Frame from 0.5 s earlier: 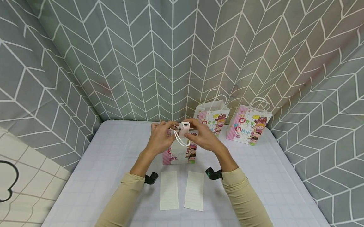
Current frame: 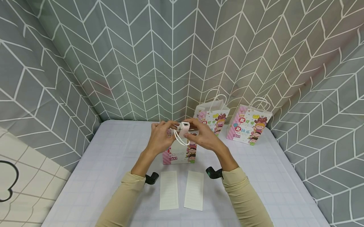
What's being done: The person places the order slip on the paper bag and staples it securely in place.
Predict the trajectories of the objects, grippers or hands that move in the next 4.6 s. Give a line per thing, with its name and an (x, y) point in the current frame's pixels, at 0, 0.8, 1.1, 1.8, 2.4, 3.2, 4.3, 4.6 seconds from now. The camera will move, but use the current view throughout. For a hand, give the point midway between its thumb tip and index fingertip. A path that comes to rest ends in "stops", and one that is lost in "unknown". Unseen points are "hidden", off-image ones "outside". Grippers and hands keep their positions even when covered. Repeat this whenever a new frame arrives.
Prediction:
small pink stapler: (185, 128) (182, 128) (181, 128) (182, 128) (183, 127) (187, 124) (200, 119) (203, 121)
left hand: (178, 130) (178, 132) (179, 132) (179, 131) (177, 131) (173, 128) (166, 140) (164, 139)
right hand: (182, 130) (179, 130) (179, 131) (179, 130) (180, 130) (185, 125) (199, 120) (204, 120)

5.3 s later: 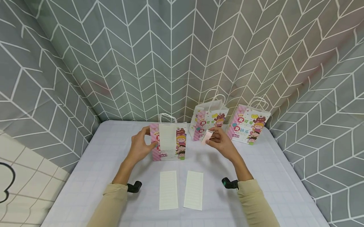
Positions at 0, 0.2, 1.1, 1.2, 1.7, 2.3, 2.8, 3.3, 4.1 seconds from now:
small pink stapler: (208, 136) (211, 141) (232, 152) (236, 152) (250, 155) (255, 158) stops
pink cartoon paper bag with attached slip: (168, 142) (166, 142) (152, 136) (151, 135) (144, 133) (137, 131) stops
left hand: (153, 136) (150, 135) (135, 131) (133, 131) (126, 130) (119, 129) (117, 129) (117, 130) (111, 133)
right hand: (207, 136) (211, 141) (233, 150) (237, 151) (252, 153) (261, 156) (261, 157) (261, 157) (262, 153)

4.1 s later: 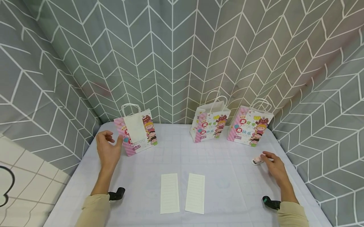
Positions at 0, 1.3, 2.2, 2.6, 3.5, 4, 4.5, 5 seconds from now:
pink cartoon paper bag: (250, 126) (250, 126) (248, 128) (248, 129) (247, 130) (244, 134) (243, 135) (242, 137)
left hand: (112, 135) (160, 173) (162, 180) stops
right hand: (264, 154) (266, 137) (265, 136) (264, 136) (262, 137) (259, 138) (258, 139) (257, 140)

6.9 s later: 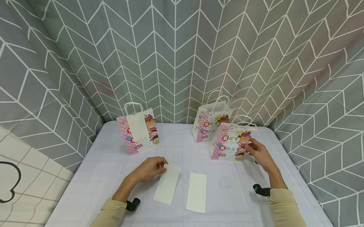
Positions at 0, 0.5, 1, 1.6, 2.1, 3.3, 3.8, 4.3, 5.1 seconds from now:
pink cartoon paper bag: (232, 142) (227, 143) (222, 144) (216, 144) (210, 145) (196, 147) (190, 149) (187, 151) (186, 151)
white order slip: (167, 184) (169, 181) (171, 178) (173, 174) (176, 166) (187, 156) (188, 152) (186, 149) (186, 148)
left hand: (165, 170) (166, 167) (167, 165) (168, 162) (170, 158) (176, 151) (178, 145) (177, 139) (179, 134)
right hand: (246, 141) (242, 142) (236, 143) (229, 143) (225, 144) (209, 145) (204, 147) (200, 149) (200, 150)

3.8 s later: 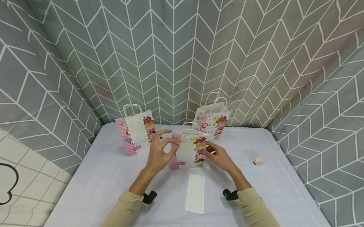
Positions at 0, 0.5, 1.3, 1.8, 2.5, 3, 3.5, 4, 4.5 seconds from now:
left hand: (176, 146) (176, 140) (178, 135) stops
right hand: (202, 148) (199, 150) (198, 151) (197, 150) (193, 139) (193, 139) (193, 139) (207, 140) (241, 144)

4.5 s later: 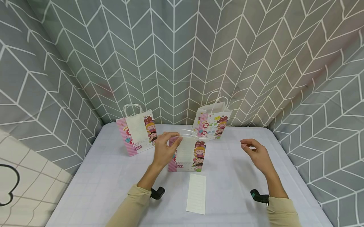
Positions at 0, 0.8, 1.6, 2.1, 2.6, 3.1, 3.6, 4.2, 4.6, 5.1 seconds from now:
small pink stapler: (259, 161) (259, 161) (259, 160) (261, 159) (257, 156) (243, 138) (209, 125) (192, 129) (189, 131) (188, 132)
right hand: (242, 144) (260, 155) (261, 158) (260, 157) (255, 155) (241, 136) (205, 125) (188, 128) (186, 131) (184, 132)

